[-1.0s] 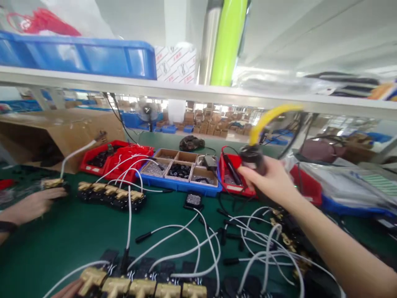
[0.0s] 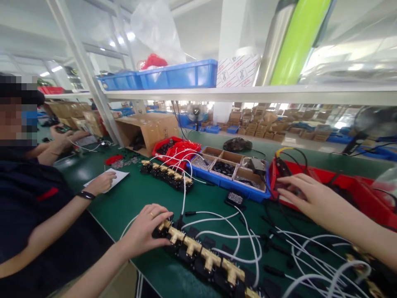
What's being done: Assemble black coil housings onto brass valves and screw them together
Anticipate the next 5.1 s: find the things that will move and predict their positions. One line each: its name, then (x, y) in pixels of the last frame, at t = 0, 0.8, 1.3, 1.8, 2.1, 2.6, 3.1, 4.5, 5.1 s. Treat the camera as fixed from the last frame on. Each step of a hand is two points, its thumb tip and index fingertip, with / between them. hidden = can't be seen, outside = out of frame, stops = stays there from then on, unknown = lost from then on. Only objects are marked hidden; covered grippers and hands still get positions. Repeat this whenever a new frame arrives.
brass valve with black housing: (164, 228) (159, 233) stops
brass valve with black housing: (176, 239) (180, 247) (172, 238) stops
brass valve with black housing: (192, 250) (191, 254) (189, 242) stops
brass valve with black housing: (210, 263) (208, 261) (207, 260) (204, 257) (201, 252) (203, 239) stops
brass valve with black housing: (232, 276) (232, 276) (232, 269) (231, 263) (231, 269) (237, 262) (243, 256) hidden hidden
brass valve with black housing: (251, 293) (251, 293) (251, 293) (251, 293) (251, 293) (251, 293) (251, 293) (247, 268) (252, 259)
brass valve with black housing: hidden outside outside outside outside outside outside (258, 272) (269, 234)
left hand: (170, 241)/(173, 215) (179, 255)/(179, 238) (188, 224)/(189, 216) (206, 273)/(218, 257) (208, 265)/(220, 254) outside/(266, 280) (241, 260)/(254, 254) outside/(253, 257) (255, 264)/(255, 247)
right hand: (279, 193)/(277, 184) (196, 257)/(196, 249) (201, 224)/(205, 221) (239, 279)/(234, 246) (227, 253)/(232, 248) outside outside/(282, 297) (250, 244)/(251, 236) (263, 225)/(263, 218)

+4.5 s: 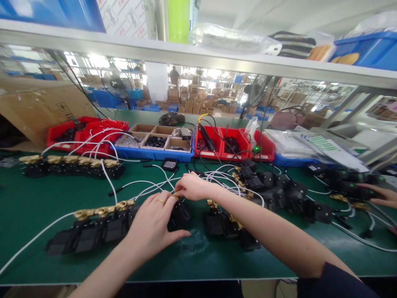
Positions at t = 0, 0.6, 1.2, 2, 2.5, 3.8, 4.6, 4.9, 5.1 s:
brass valve with black housing: (171, 214) (175, 205) (174, 200) stops
brass valve with black housing: (182, 212) (190, 184) (191, 202) (188, 198) stops
brass valve with black housing: (215, 222) (215, 222) (215, 222) (217, 214) hidden (222, 193) stops
brass valve with black housing: (233, 227) (233, 227) (233, 227) (232, 220) (225, 205) (240, 205) stops
brass valve with black housing: (249, 239) (249, 239) (249, 239) (249, 239) (249, 239) (264, 197) (266, 199) stops
left hand: (183, 230)/(176, 204) (178, 208)/(179, 197) (178, 208)/(180, 195) (213, 221)/(220, 212) (227, 211)/(228, 190) (235, 208)/(242, 199) (236, 215)/(243, 203) (234, 213)/(242, 200) (235, 212)/(241, 199)
right hand: (175, 197)/(177, 191) (186, 179)/(188, 175) (189, 201)/(189, 193) (226, 205)/(227, 202) (262, 241)/(257, 220) (254, 197)/(252, 194) (237, 175)/(238, 168) (248, 176)/(250, 171) (254, 173)/(258, 169)

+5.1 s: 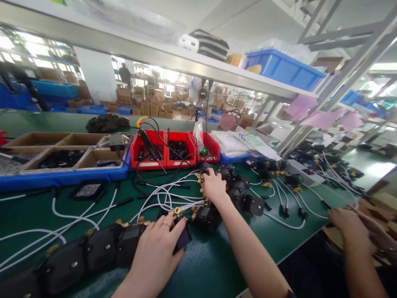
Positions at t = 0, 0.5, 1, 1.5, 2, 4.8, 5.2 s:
brass valve with black housing: (118, 249) (118, 249) (118, 249) (152, 249) (146, 248) (117, 263) (117, 263)
brass valve with black housing: (181, 233) (182, 230) (164, 249) (183, 234) (174, 235) (163, 236) (163, 236)
brass valve with black housing: (207, 218) (202, 221) (187, 218) (209, 203) stops
left hand: (174, 242)/(183, 219) (176, 243)/(185, 221) (181, 223)/(177, 216) (153, 253)/(156, 223) (133, 253)/(153, 218) unknown
right hand: (201, 182)/(204, 175) (193, 219)/(192, 216) (193, 209)/(184, 201) (181, 247)/(167, 221) (161, 249)/(153, 224) outside outside

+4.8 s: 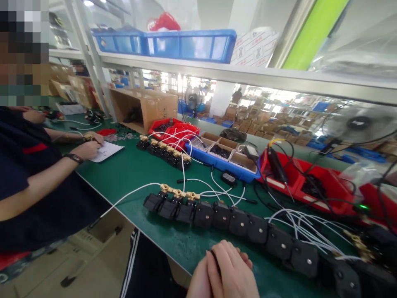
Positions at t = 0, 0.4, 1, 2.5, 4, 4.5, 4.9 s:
right hand: (212, 256)/(208, 260) (225, 247)/(218, 245) (184, 223)/(191, 212) (222, 179)/(220, 176) (157, 192)/(155, 193) stops

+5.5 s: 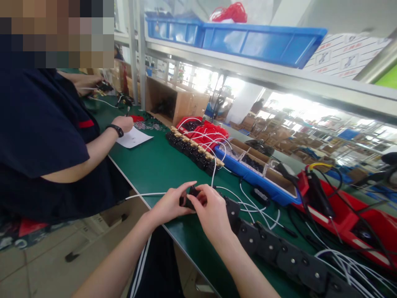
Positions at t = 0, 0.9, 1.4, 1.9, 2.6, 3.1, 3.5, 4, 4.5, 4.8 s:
left hand: (192, 211)/(195, 185) (207, 207)/(207, 217) (202, 201)/(201, 207) (197, 166)/(199, 181) (211, 189)/(210, 191) (221, 194)/(205, 189) (219, 193)/(212, 194) (220, 195)/(215, 196) (222, 195)/(210, 192) (221, 195)/(211, 193)
right hand: (194, 197)/(195, 195) (205, 225)/(198, 227) (209, 239)/(200, 241) (202, 246)/(195, 244) (212, 212)/(208, 209) (210, 196)/(207, 197) (210, 195)/(207, 195) (207, 194)/(208, 194) (211, 196)/(209, 195) (209, 196)/(212, 197)

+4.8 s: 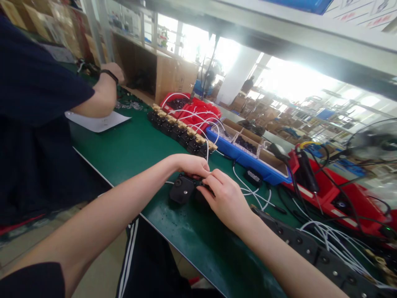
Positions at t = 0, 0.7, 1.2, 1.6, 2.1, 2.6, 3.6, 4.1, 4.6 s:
left hand: (214, 182)/(202, 181) (216, 183)/(201, 181) (216, 181)/(203, 181) (221, 185)/(201, 181) (221, 167)/(204, 172) (239, 238)/(218, 247) (233, 174)/(225, 176) (230, 184)/(218, 188) (227, 184)/(214, 181)
right hand: (200, 186)/(203, 187) (202, 186)/(201, 189) (203, 185)/(202, 191) (205, 189)/(201, 183) (233, 195)/(226, 187) (216, 265)/(210, 270) (239, 210)/(241, 207) (219, 194)/(220, 194) (221, 191)/(224, 195)

